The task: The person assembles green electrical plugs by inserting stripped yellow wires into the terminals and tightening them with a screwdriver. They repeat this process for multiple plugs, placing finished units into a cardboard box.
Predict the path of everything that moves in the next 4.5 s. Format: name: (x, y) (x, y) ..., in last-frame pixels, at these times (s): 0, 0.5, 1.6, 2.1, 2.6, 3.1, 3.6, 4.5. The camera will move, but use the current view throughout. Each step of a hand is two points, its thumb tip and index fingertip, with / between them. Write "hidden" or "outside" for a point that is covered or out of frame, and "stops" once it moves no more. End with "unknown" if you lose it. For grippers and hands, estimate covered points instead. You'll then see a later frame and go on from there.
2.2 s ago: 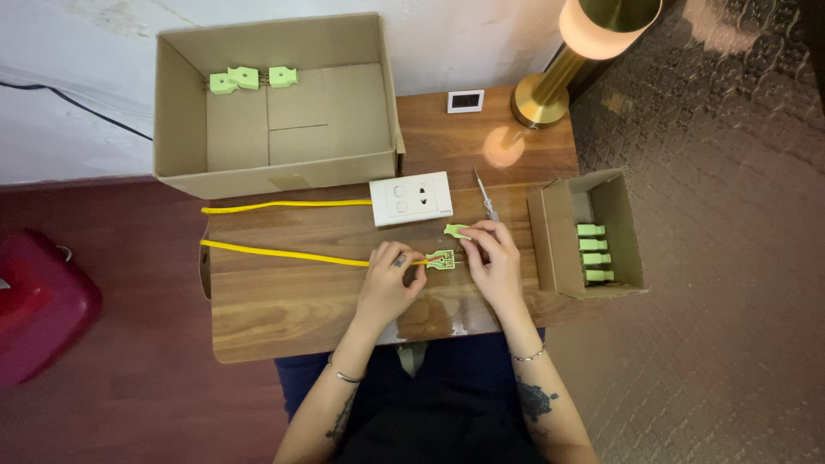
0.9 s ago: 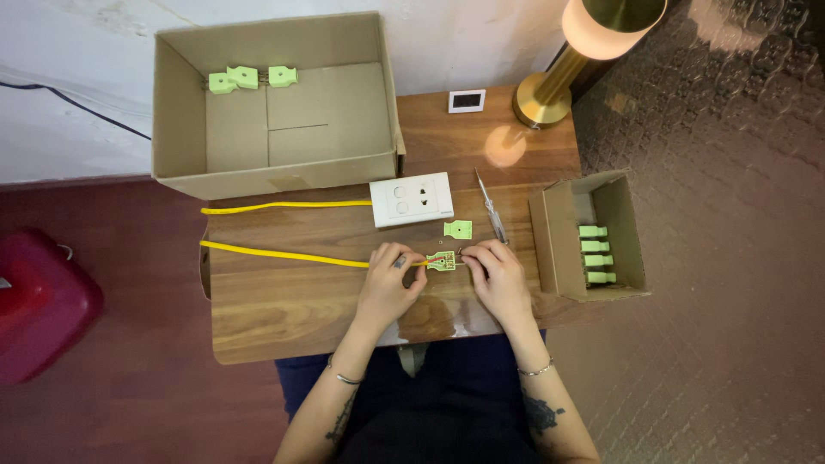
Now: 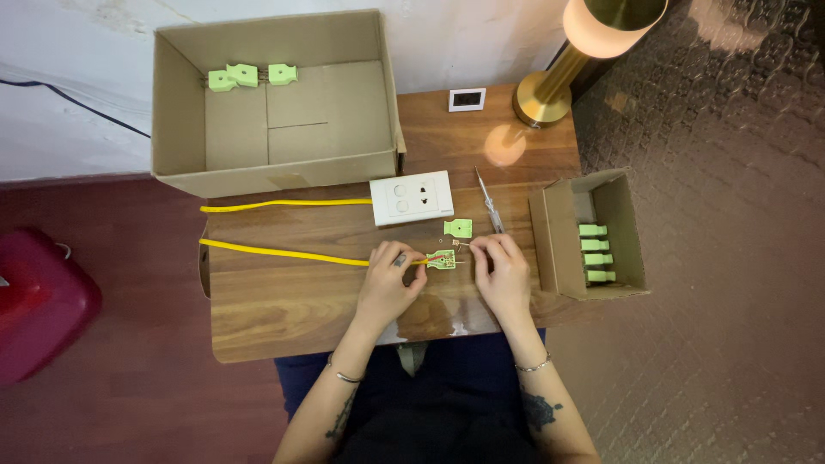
small metal plug prong: (458, 262) (458, 262) (458, 252) (460, 245) stops
left hand: (418, 269)/(422, 263) (419, 269)/(421, 263) (419, 268)/(422, 263) (419, 269)/(422, 264) (419, 268)/(423, 263) (413, 266)/(421, 262) (407, 248)/(408, 254) (405, 245)/(409, 248)
right hand: (474, 247)/(471, 247) (474, 245)/(472, 242) (466, 257)/(465, 256) (469, 250)/(467, 247) (448, 269)/(450, 252) stops

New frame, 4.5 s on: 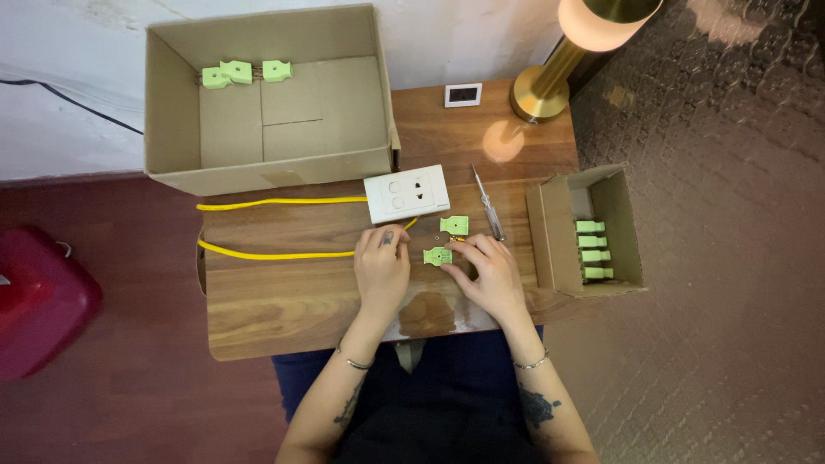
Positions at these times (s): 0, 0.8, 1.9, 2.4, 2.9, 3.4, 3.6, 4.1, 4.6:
small metal plug prong: (455, 240) (455, 240) (456, 249) (452, 258) (453, 259) (453, 259) (453, 259) (453, 259) hidden
left hand: (400, 242)/(404, 245) (436, 267)/(435, 247) stops
right hand: (443, 266)/(447, 248) (445, 265)/(445, 247) (464, 252)/(462, 251) (457, 259)/(457, 259) (472, 244)/(470, 240) (468, 246)/(468, 245) (465, 248)/(464, 247) (461, 250)/(460, 251) (448, 261)/(448, 254)

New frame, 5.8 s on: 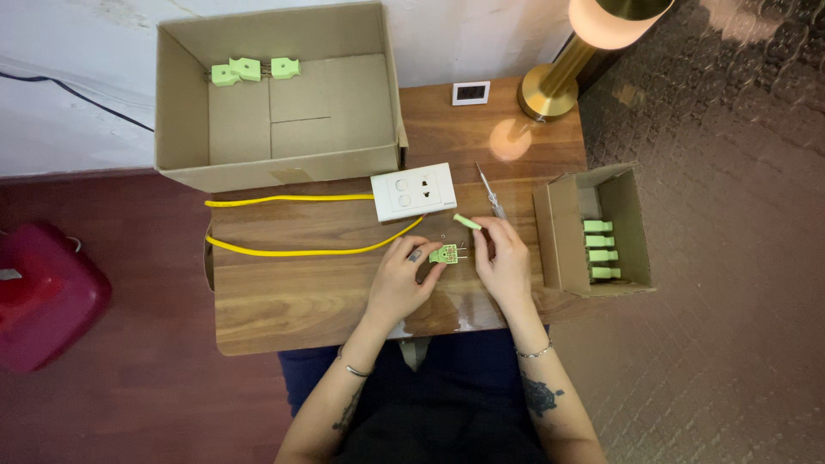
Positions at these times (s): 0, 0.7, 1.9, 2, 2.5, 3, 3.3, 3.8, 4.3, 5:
green plug cover half: (467, 222) (471, 222) (446, 254) (446, 254) (444, 256) stops
tiny metal nut: (443, 236) (443, 236) (443, 236) (443, 236) (443, 236) (443, 236) (443, 236) (443, 236) (434, 240) (422, 247)
left hand: (442, 264)/(442, 247) (442, 264)/(442, 247) (427, 269)/(442, 239) (428, 268)/(442, 240) (431, 269)/(441, 244) (443, 265)/(438, 256) (441, 266)/(437, 261) (434, 261)/(431, 259) (422, 258)/(435, 245) (421, 253)/(420, 251)
right hand: (476, 232)/(471, 221) (472, 234)/(480, 212) (452, 267)/(447, 247) (451, 267)/(447, 246) (449, 266)/(445, 249) (451, 267)/(448, 251) (455, 267)/(455, 257) (450, 267)/(454, 250) stops

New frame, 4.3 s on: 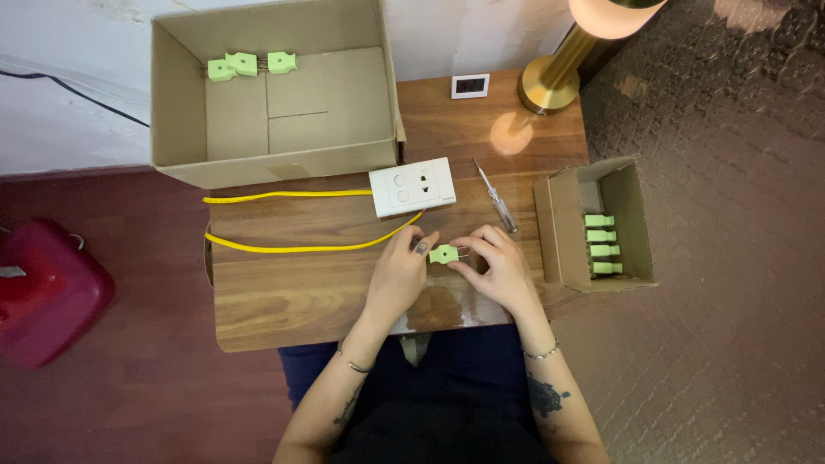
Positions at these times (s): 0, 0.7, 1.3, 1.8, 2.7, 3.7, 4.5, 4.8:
green plug base half: (445, 254) (443, 253) (449, 252) (450, 251) (447, 253) (441, 233) stops
green plug cover half: (445, 258) (443, 257) hidden hidden hidden (443, 236) stops
left hand: (422, 254)/(435, 241) (421, 249)/(420, 247) (438, 257)/(437, 254) (443, 257)/(442, 253) (433, 265)/(442, 257) (440, 245)/(437, 233) stops
right hand: (450, 263)/(454, 245) (448, 263)/(453, 244) (450, 262)/(454, 244) (451, 261)/(455, 243) (451, 265)/(452, 242) (467, 239)/(463, 237) (465, 241)/(467, 240) (455, 243)/(456, 243)

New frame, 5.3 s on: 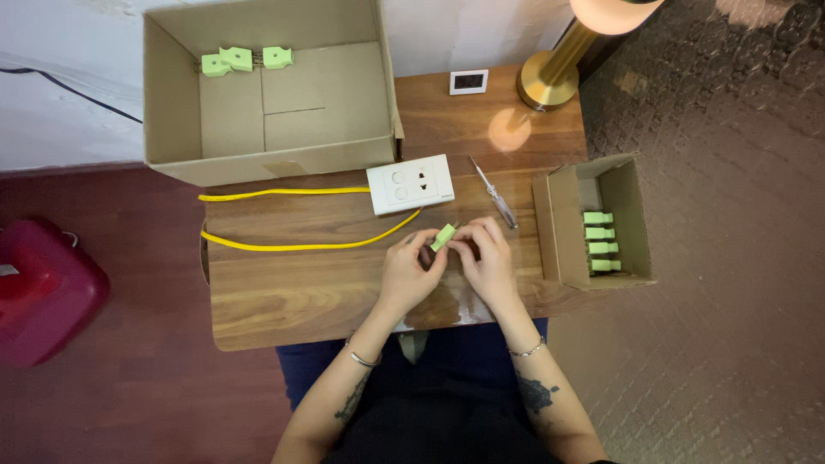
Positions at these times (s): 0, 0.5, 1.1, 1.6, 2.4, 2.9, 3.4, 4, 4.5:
clear-handled screwdriver: (494, 192) (495, 194) (492, 213) (481, 258) (469, 256) stops
right hand: (449, 240)/(456, 239) (487, 224)/(496, 207) (496, 229)/(504, 226) (494, 277)/(489, 267) (483, 277)/(479, 263) (476, 271)/(478, 246) (479, 264)/(483, 242) stops

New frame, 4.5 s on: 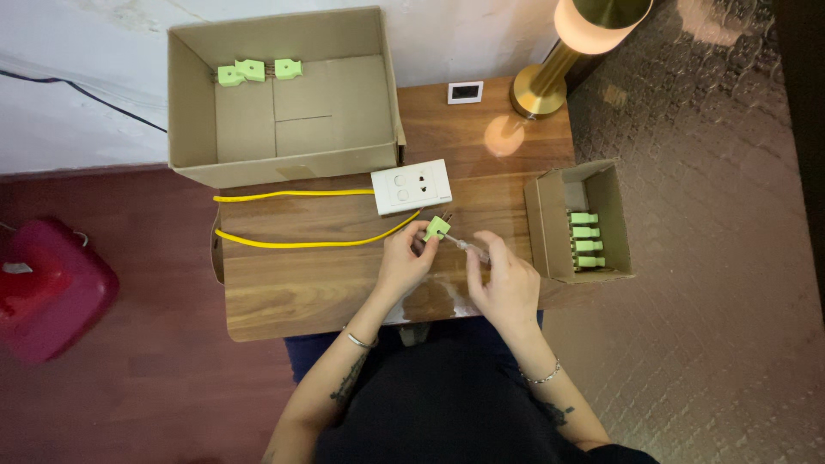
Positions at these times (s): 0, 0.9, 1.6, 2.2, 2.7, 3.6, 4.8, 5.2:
right hand: (471, 256)/(476, 239) (466, 259)/(474, 242) (472, 262)/(478, 247) (471, 263)/(476, 251) (467, 257)/(475, 246) (472, 259)/(477, 249) stops

